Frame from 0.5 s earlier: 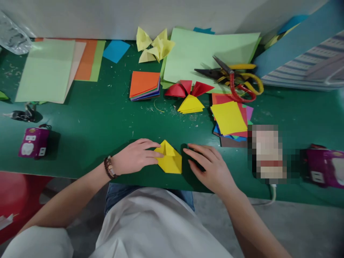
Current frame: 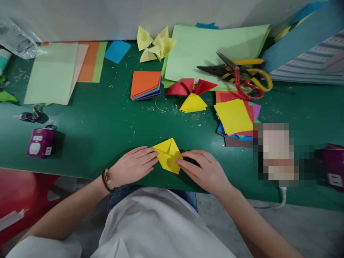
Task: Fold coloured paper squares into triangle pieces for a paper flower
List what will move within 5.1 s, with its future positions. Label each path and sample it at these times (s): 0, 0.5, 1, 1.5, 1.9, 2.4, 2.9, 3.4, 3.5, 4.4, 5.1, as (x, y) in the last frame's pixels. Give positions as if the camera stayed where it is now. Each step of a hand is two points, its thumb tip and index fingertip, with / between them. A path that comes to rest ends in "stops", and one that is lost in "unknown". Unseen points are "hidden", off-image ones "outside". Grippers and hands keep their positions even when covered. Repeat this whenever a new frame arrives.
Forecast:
left hand: (154, 168)/(160, 160) (156, 171)/(160, 162) (161, 164)/(162, 156) (165, 168)/(166, 155) (162, 161)/(165, 155) (159, 160)/(171, 160) (157, 161)/(168, 161) (162, 164)/(166, 162) (162, 165)/(166, 162) (163, 163)/(166, 159) (161, 167)/(167, 160)
right hand: (185, 164)/(177, 161) (189, 166)/(175, 165) (184, 167)/(171, 160) (179, 165)/(174, 162) (174, 159)/(174, 160) (175, 156)/(176, 158) stops

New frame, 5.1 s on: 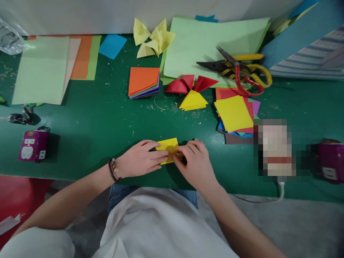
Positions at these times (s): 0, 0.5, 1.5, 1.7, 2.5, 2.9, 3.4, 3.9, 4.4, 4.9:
left hand: (162, 167)/(167, 160) (160, 171)/(165, 162) (161, 174)/(166, 160) (160, 175)/(168, 160) (160, 176)/(168, 160) (160, 175)/(169, 160) (160, 174)/(168, 160) (160, 175)/(168, 159) (168, 162)/(168, 160) (165, 165)/(166, 161)
right hand: (175, 155)/(176, 156) (169, 161)/(172, 167) (164, 170)/(166, 174) (177, 176)/(174, 174) (183, 173)/(183, 173) (185, 178)/(185, 178) (190, 175)/(190, 173) (189, 175)/(190, 175) (184, 161)/(183, 164) (176, 162)/(176, 169)

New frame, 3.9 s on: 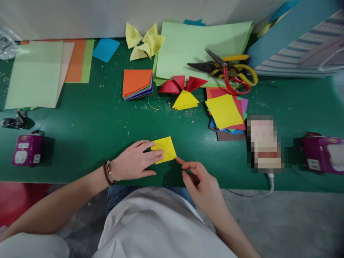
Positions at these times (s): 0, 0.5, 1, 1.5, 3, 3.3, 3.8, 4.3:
folded yellow paper square: (164, 150) (165, 149) (166, 149) (165, 150) (164, 150) (164, 149) (156, 145) (162, 87)
left hand: (156, 174)/(163, 158) (163, 161)/(163, 159) (160, 164)/(162, 160) (159, 165)/(161, 161) (155, 176)/(165, 160) (157, 166)/(167, 155) (153, 143)/(153, 138) (155, 84)/(153, 72)
right hand: (184, 173)/(185, 172) (178, 159)/(178, 162) (170, 161)/(172, 168) (169, 160)/(171, 167) (164, 163)/(165, 170) (176, 160)/(180, 151) (169, 147)/(169, 144) (174, 81)/(172, 63)

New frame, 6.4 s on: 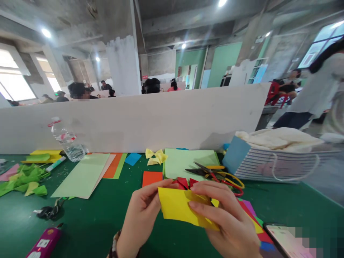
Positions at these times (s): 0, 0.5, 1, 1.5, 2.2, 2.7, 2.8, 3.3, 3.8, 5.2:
folded yellow paper square: (185, 207) (186, 203) (184, 202) (182, 198) (183, 198) (181, 198) (181, 198) (169, 191) (175, 193) (174, 198)
left hand: (167, 190)/(174, 182) (165, 186)/(170, 178) (171, 189)/(175, 181) (166, 187)/(167, 172) (175, 199)/(175, 179) (168, 192)/(171, 186) (169, 193)/(173, 188) (156, 185)/(159, 182) (165, 192)/(167, 184) (165, 192)/(167, 192)
right hand: (202, 205)/(190, 207) (207, 198)/(189, 203) (201, 200)/(184, 202) (196, 196)/(178, 192) (192, 195)/(182, 190) (190, 191)/(187, 188) (192, 189)/(190, 187) (176, 204)/(180, 172) (187, 184)/(183, 177) (181, 189)/(175, 190)

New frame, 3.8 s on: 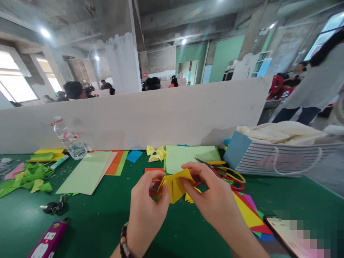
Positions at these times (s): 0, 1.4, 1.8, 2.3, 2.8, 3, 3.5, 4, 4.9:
folded yellow paper square: (174, 186) (173, 190) (170, 190) (175, 190) (174, 197) (177, 192) (178, 198) (175, 201) (173, 192)
left hand: (164, 185)/(166, 178) (163, 185)/(166, 185) (162, 185)/(168, 184) (165, 184)/(161, 167) (169, 185)/(165, 175) (163, 180)/(168, 173) (163, 182)/(173, 179) (175, 191)/(170, 182) (170, 188)/(176, 187)
right hand: (185, 178)/(181, 170) (179, 182)/(174, 183) (180, 183)/(175, 185) (178, 182)/(176, 180) (175, 185)/(187, 193) (179, 180)/(189, 188) (185, 185)/(183, 188) (184, 200)/(175, 189) (184, 186)/(179, 185)

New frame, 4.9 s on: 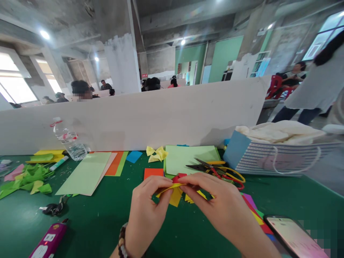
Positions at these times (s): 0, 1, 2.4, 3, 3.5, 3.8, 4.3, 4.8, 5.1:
folded yellow paper square: (173, 192) (167, 184) (185, 198) (184, 200) (185, 205) (180, 202) (179, 202) (182, 201) (177, 189)
left hand: (170, 188)/(176, 188) (165, 188)/(168, 175) (172, 186)/(178, 196) (172, 185)/(176, 197) (176, 187)/(176, 198) (173, 184)/(178, 191) (173, 183)/(176, 191) (175, 187)/(177, 184) (168, 180)/(167, 175)
right hand: (184, 186)/(179, 185) (191, 188)/(178, 186) (184, 187)/(187, 198) (181, 188)/(186, 200) (178, 190)/(184, 200) (178, 186)/(182, 198) (174, 186)/(181, 198) (178, 182)/(174, 184) (181, 198)/(176, 179)

